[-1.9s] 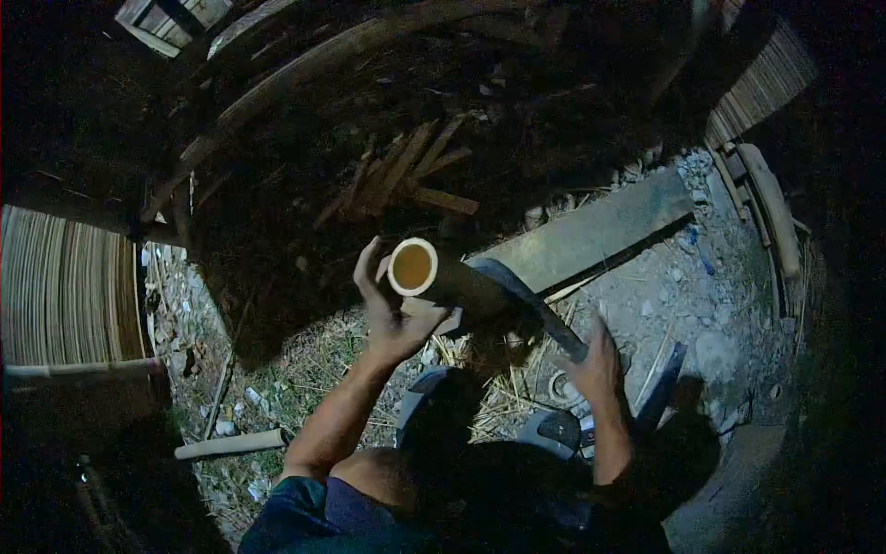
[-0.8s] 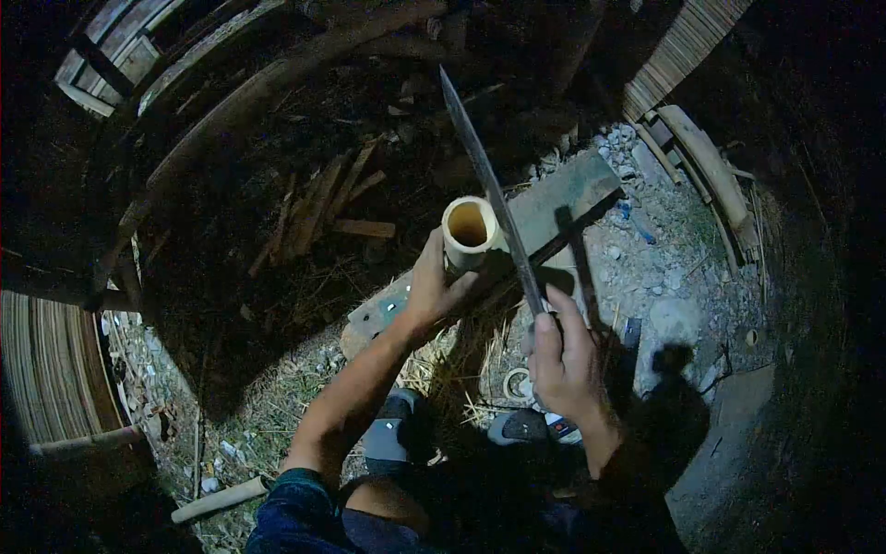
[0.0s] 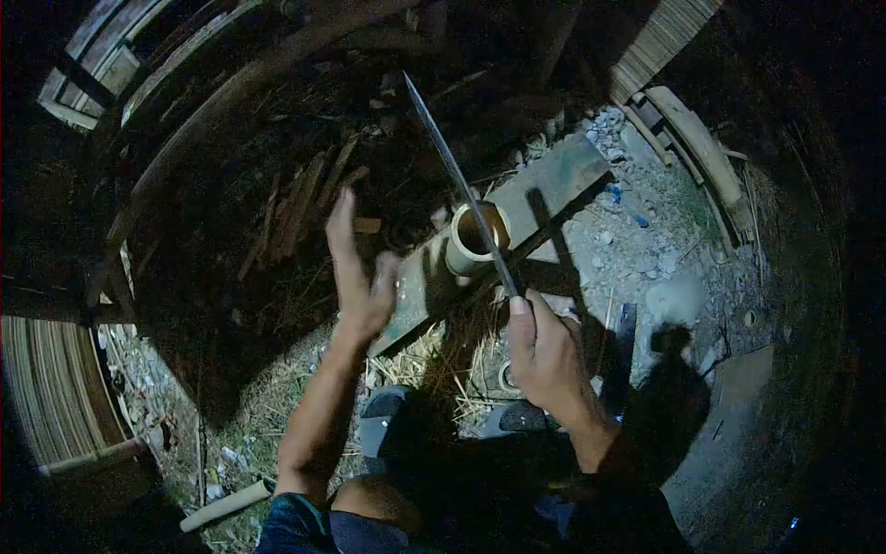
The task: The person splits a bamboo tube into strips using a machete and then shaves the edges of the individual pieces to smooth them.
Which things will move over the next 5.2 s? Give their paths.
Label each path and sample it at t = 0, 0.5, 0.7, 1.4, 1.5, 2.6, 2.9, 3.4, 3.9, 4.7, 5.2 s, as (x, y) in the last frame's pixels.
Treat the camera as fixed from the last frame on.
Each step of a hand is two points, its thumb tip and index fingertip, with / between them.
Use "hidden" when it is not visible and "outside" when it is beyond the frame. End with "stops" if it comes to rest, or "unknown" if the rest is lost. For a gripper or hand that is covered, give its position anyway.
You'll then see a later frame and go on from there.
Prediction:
machete: (473, 208) (466, 292) (466, 280) (459, 306) (461, 304) (432, 230) (433, 227) (437, 214) (464, 259) (455, 212) (452, 212)
bamboo tube: (475, 241) (450, 258) (454, 246) (452, 268) (450, 262) (432, 266) (434, 269) (441, 262) (419, 261) (453, 276) (452, 277)
left hand: (403, 244)/(366, 192) (437, 204)/(422, 166) (438, 239)/(403, 180) (465, 283)/(465, 231) (456, 279)/(460, 229) (450, 279)/(429, 260) (456, 277)/(438, 259) (447, 261)/(423, 235) (457, 265)/(424, 228) (456, 285)/(454, 259) (447, 286)/(449, 259)
right hand: (518, 305)/(519, 299) (492, 325)/(500, 312) (491, 320)/(499, 309) (474, 346)/(491, 319) (477, 348)/(497, 318) (473, 339)/(484, 337) (474, 331)/(485, 332) (485, 309)/(492, 314) (485, 326)/(495, 319) (495, 327)/(500, 320) (499, 323)/(503, 310)

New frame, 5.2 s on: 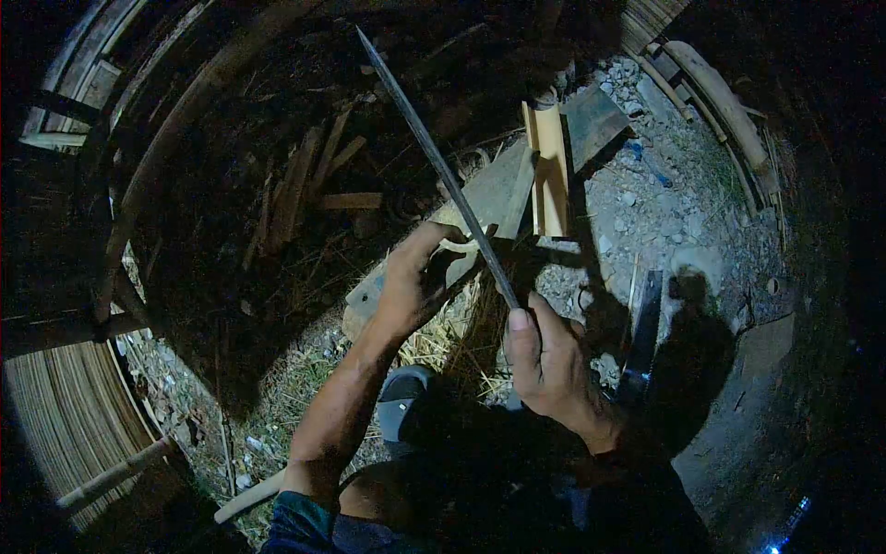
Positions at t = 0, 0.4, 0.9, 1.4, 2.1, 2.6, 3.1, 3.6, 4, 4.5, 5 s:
machete: (453, 187) (437, 188) (434, 171) (467, 259) (527, 306) (585, 293) (614, 282) (623, 281) (613, 225) (565, 173) (573, 169)
bamboo tube: (462, 252) (453, 253) (443, 238) (433, 223) (396, 242) (328, 187) (328, 187) (328, 187) hidden hidden hidden
bamboo half-section: (548, 170) (548, 170) (548, 170) (548, 170) (548, 170) (548, 170) (548, 170) (548, 170) (548, 170) (548, 170) (532, 159)
green bamboo strip: (518, 194) (518, 194) (518, 194) (518, 194) (518, 194) (518, 194) (502, 200) (442, 194) (313, 195) stops
left hand: (455, 268)/(455, 238) (454, 265)/(456, 238) (526, 312)/(466, 129) (422, 197)/(423, 169) (361, 271)/(351, 253) (471, 219)/(440, 203) (518, 218)/(475, 201) (435, 208)/(414, 191) (317, 213)/(296, 213) (395, 235)/(374, 226) (399, 241)/(383, 234)
right hand: (514, 317)/(520, 298) (505, 315)/(517, 295) (501, 313)/(504, 303) (505, 324)/(512, 307) (566, 379)/(565, 376) (574, 388)/(584, 370) (596, 358)/(588, 354) (596, 361)/(595, 356) (584, 287)/(610, 272) (547, 242)/(572, 231) (546, 218)/(577, 217)

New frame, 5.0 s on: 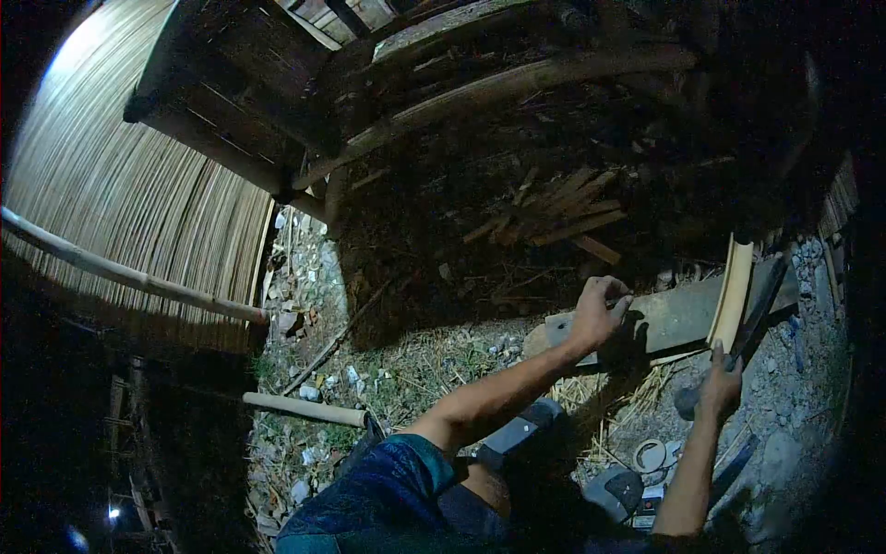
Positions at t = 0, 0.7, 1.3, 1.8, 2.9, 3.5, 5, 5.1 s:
machete: (753, 316) (729, 371) (739, 362) (726, 294) (710, 272) (697, 324) (717, 280) (719, 284)
bamboo half-section: (731, 294) (692, 364) (662, 306) (680, 342) (686, 326) (660, 299) (679, 340) (680, 342)
left hand: (629, 299)/(619, 287) (664, 342)/(660, 350) (691, 357)/(678, 303) (688, 359)/(691, 318) (676, 364)/(683, 284) (681, 326)/(679, 265) (677, 348)/(683, 325) (678, 341)/(683, 325)
right hand: (721, 343)/(737, 356) (696, 422)/(698, 421) (694, 426)/(701, 418) (697, 416)/(701, 406) (709, 380)/(716, 365) (685, 396)/(687, 393) (707, 390)/(714, 381) (705, 393)/(714, 380)

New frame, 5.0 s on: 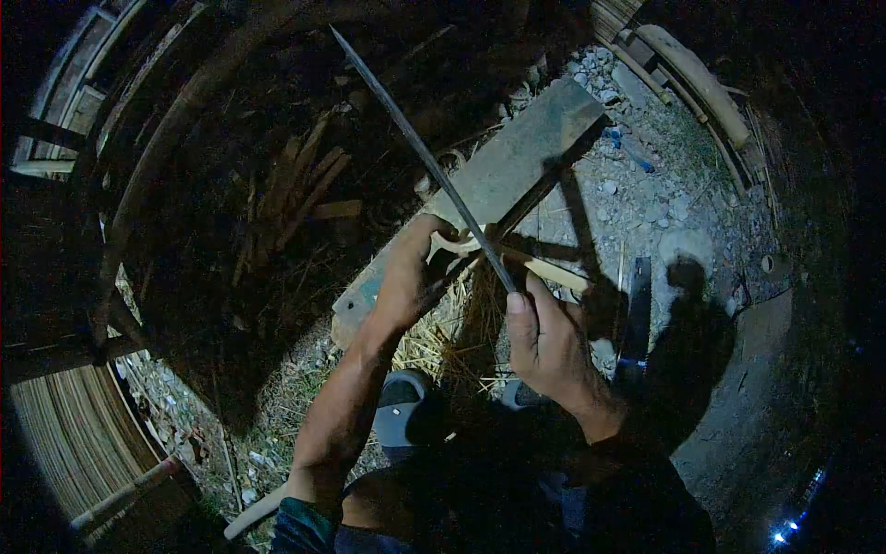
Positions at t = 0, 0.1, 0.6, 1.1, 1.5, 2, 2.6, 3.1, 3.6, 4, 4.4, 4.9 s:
machete: (438, 173) (446, 175) (446, 215) (494, 171) (410, 184) (404, 190) stops
bamboo half-section: (460, 249) (461, 251) (409, 252) (419, 231) (431, 257) stops
left hand: (458, 262)/(449, 236) (453, 257)/(449, 236) (449, 274)/(405, 199) (420, 256)/(415, 231) (429, 268)/(424, 250) stops
right hand: (509, 305)/(517, 281) (509, 308)/(518, 280) (483, 288)/(494, 261) (530, 267)/(524, 272) (479, 306)/(486, 284) stops

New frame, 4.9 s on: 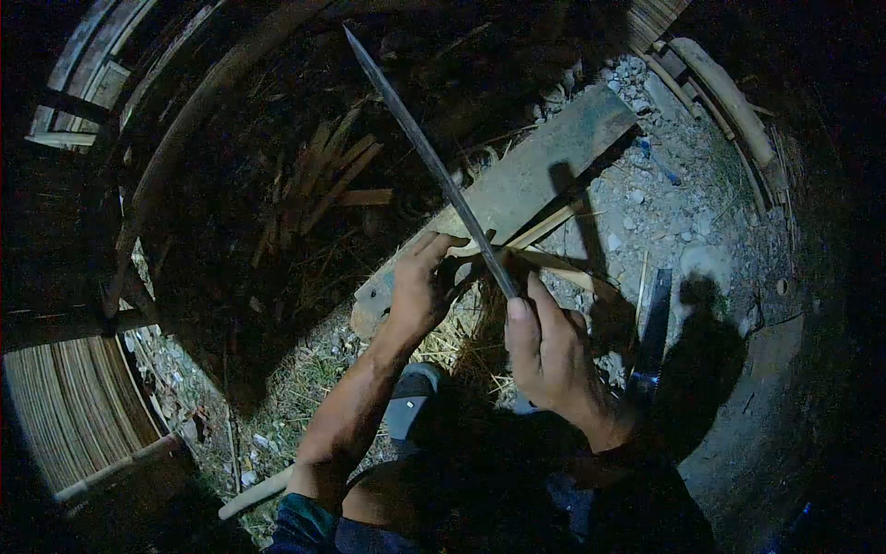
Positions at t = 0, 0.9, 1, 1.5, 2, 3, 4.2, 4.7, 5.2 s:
machete: (444, 180) (476, 173) (442, 172) (470, 278) (532, 232) (644, 232) (638, 230) (606, 249) (606, 251)
bamboo half-section: (465, 255) (463, 240) (454, 240) (506, 205) (506, 205) (506, 205) (495, 186) (317, 155) hidden
pale bamboo strip: (566, 271) (566, 271) (566, 271) (566, 271) (566, 271) (566, 271) (459, 189) (304, 165) hidden
pale bamboo strip: (540, 230) (540, 230) (540, 230) (540, 230) (540, 230) (535, 234) (474, 188) (317, 163) hidden
left hand: (461, 262)/(462, 244) (442, 271)/(430, 223) (419, 261)/(383, 221) (471, 222)/(462, 157) (491, 212)/(415, 133) (501, 296)/(493, 275) (441, 219)/(437, 200) (312, 205)/(313, 201) (315, 249)/(299, 246)
right hand: (512, 306)/(520, 275) (524, 284)/(541, 225) (501, 272)/(525, 217) (486, 314)/(482, 287) (544, 308)/(540, 290) (612, 296)/(642, 270) (606, 295)/(642, 276) (578, 309)/(613, 292) (565, 307)/(600, 297)

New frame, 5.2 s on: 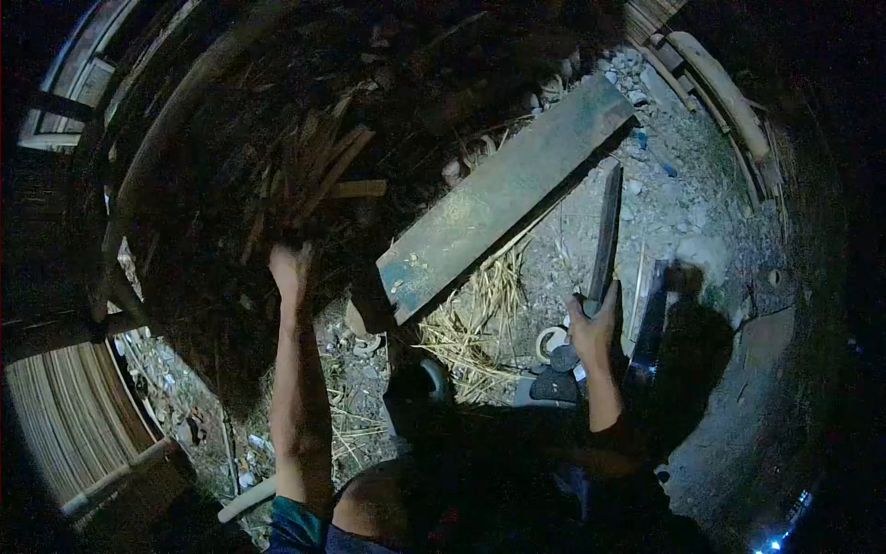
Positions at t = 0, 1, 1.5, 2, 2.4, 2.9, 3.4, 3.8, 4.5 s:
machete: (606, 242) (605, 238) (605, 246) (607, 241) (621, 208) (540, 140) (492, 251) (474, 195) (474, 206)
bamboo tube: hidden hidden (407, 34) (433, 213) (450, 224) (476, 227) (474, 253) (478, 204) (480, 223)
left hand: (307, 244)/(290, 241) (420, 102)/(408, 94) (425, 39)/(405, 21) (461, 244)/(424, 204) (463, 259)/(460, 218) (475, 259)/(462, 211) (330, 174)/(356, 103) (330, 174)/(353, 133) (332, 205)/(356, 177)
right hand: (566, 299)/(599, 288) (578, 299)/(606, 276) (575, 302)/(593, 289) (573, 294)/(586, 290) (607, 310)/(590, 309) (560, 346)/(544, 323) (521, 313)/(559, 299) (577, 225)/(585, 214) (563, 247)/(579, 231)

